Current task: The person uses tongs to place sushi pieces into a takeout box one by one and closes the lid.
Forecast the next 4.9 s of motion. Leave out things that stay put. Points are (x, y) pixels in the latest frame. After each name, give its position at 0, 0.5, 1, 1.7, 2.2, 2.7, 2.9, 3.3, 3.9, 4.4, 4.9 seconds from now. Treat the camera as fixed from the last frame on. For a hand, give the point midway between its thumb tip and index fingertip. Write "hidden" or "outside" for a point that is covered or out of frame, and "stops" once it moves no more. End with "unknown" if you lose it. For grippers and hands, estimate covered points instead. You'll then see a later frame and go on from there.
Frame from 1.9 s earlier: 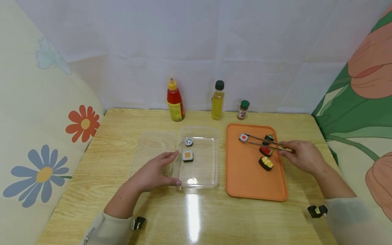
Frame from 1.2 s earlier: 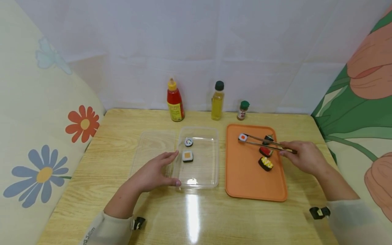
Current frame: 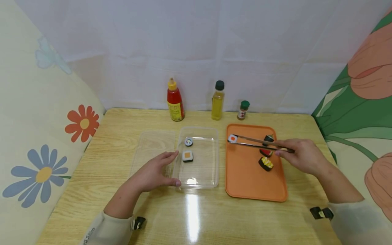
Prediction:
metal tongs: (263, 144) (258, 145) (249, 149) (237, 155) (228, 159) (220, 162) (218, 162) (212, 165) (208, 166) (211, 165) (216, 163)
white sushi roll with red center: (233, 139) (226, 141) (218, 146) (206, 155) (198, 159) (190, 165) (189, 167) (185, 171) stops
right hand: (261, 149) (256, 150) (248, 153) (236, 156) (227, 159) (218, 162) (216, 163) (209, 164) (205, 164) (209, 165) (216, 163)

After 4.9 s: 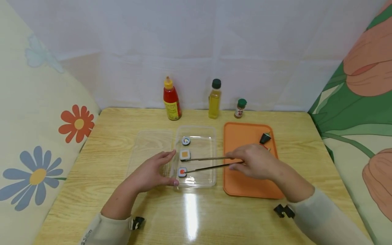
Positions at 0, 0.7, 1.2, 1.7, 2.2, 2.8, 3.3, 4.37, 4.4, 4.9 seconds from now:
metal tongs: (214, 162) (227, 159) (237, 156) (249, 152) (259, 149) (270, 152) (279, 159) (291, 171) stops
right hand: (213, 162) (225, 160) (236, 157) (247, 155) (257, 154) (268, 158) (277, 164) (288, 176) stops

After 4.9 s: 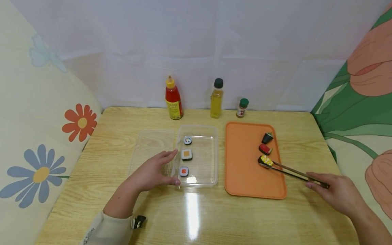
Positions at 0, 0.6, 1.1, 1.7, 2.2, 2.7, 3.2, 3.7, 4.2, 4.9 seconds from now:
metal tongs: (294, 173) (292, 171) (283, 165) (275, 158) (268, 150) (259, 143) (250, 139) (240, 138) (233, 137) (225, 135)
yellow corn-topped sushi: (266, 161) (263, 160) (255, 155) (246, 149) (240, 142) (230, 137) (222, 135) (213, 135) (207, 136) (201, 139)
right hand: (292, 179) (290, 177) (282, 170) (274, 164) (267, 155) (258, 147) (249, 143) (238, 140) (231, 139) (223, 136)

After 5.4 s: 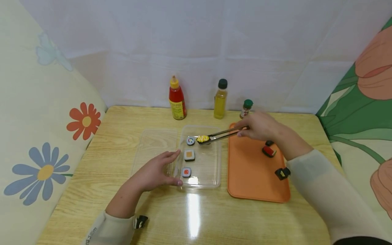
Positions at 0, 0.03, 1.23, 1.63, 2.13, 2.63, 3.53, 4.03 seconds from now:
metal tongs: (225, 134) (225, 134) (222, 130) (223, 130) (228, 130) (235, 132) (254, 139) (264, 143)
right hand: (221, 132) (221, 132) (215, 129) (218, 129) (225, 128) (233, 130) (253, 139) (264, 145)

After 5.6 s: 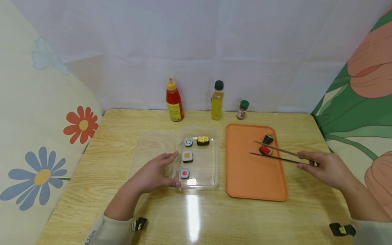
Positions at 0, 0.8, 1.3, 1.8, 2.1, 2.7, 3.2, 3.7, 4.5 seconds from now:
metal tongs: (285, 155) (294, 160) (294, 160) (294, 160) (292, 159) (286, 156) (278, 153) (269, 148) (256, 142)
red-topped seaweed sushi: (266, 150) (266, 150) (266, 150) (265, 151) (263, 150) (257, 149) (250, 146) (240, 144) (225, 140)
right hand: (283, 159) (292, 164) (293, 164) (293, 164) (291, 163) (285, 161) (277, 157) (269, 152) (255, 145)

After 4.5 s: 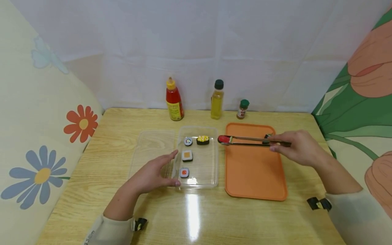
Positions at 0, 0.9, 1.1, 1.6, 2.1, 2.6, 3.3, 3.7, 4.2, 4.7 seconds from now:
metal tongs: (255, 142) (236, 143) (234, 143) (228, 145) (223, 143) (219, 143) (222, 142) (225, 142) (229, 141) (236, 140)
red-topped seaweed sushi: (225, 140) (207, 144) (205, 146) (202, 150) (201, 150) stops
right hand: (255, 144) (236, 143) (233, 143) (226, 143) (220, 141) (215, 142) (218, 140) (221, 140) (227, 141) (236, 141)

